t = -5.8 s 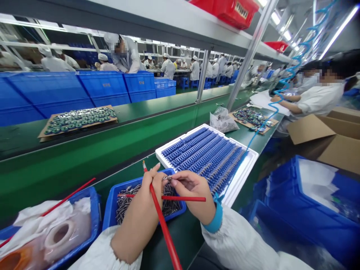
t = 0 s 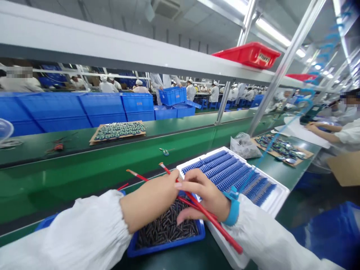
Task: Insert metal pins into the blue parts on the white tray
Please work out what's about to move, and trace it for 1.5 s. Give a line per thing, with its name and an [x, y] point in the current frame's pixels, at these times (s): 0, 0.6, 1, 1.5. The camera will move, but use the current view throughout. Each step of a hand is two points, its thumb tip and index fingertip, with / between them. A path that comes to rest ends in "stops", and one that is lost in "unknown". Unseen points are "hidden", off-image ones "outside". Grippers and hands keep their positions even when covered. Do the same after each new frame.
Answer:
pair of red brushes: [188, 199] [271, 149] [280, 159] [299, 180]
small round green circuit board: [165, 152] [165, 152] [179, 145] [191, 165]
right hand: [183, 215]/[176, 186] [271, 142]/[259, 138] [289, 153]/[280, 153] [338, 153]/[308, 163]

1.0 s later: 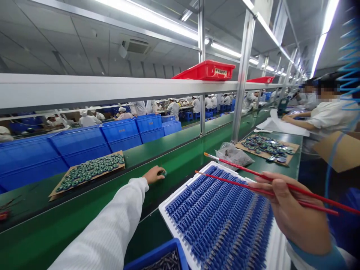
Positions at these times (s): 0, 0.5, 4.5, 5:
pair of red brushes: [267, 185] [302, 241] hidden hidden
small round green circuit board: [163, 173] outside [96, 236] [96, 236]
left hand: [166, 174]/[166, 170] [143, 247]/[151, 223] unknown
right hand: [275, 179]/[265, 175] [339, 196]/[303, 201] unknown

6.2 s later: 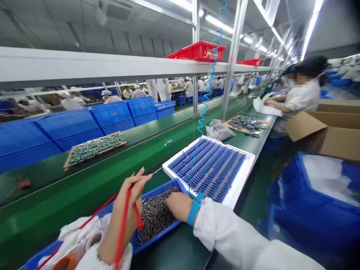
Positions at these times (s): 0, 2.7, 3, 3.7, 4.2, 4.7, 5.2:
pair of red brushes: [127, 218] hidden [172, 204] [182, 206] [181, 202] [179, 202] [170, 210]
small metal pin: hidden hidden hidden [191, 186] [216, 165] [215, 167] hidden
right hand: [171, 207]/[171, 209] [214, 166]/[215, 167] [212, 166]/[214, 167] [195, 177]/[194, 185] [215, 164]/[218, 166] [214, 165]/[216, 167] [183, 205]/[183, 205]

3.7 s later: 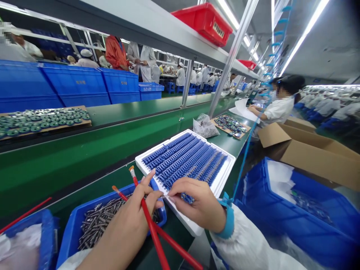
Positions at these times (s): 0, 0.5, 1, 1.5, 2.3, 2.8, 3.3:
pair of red brushes: [150, 220] [149, 217] [147, 217] [132, 228] [148, 222] [150, 227] [152, 223]
small metal pin: [166, 197] [197, 164] [196, 166] hidden hidden hidden hidden
left hand: [150, 203]/[161, 200] [153, 196]/[159, 195] [150, 194]/[158, 194] [111, 204]/[134, 190] [134, 203]/[144, 202] [138, 202]/[145, 206] [141, 201]/[148, 205]
right hand: [174, 189]/[170, 198] [196, 164]/[199, 165] [194, 164]/[197, 166] [153, 211]/[153, 212] [144, 197]/[141, 193] [143, 200]/[144, 194] [147, 197]/[147, 193]

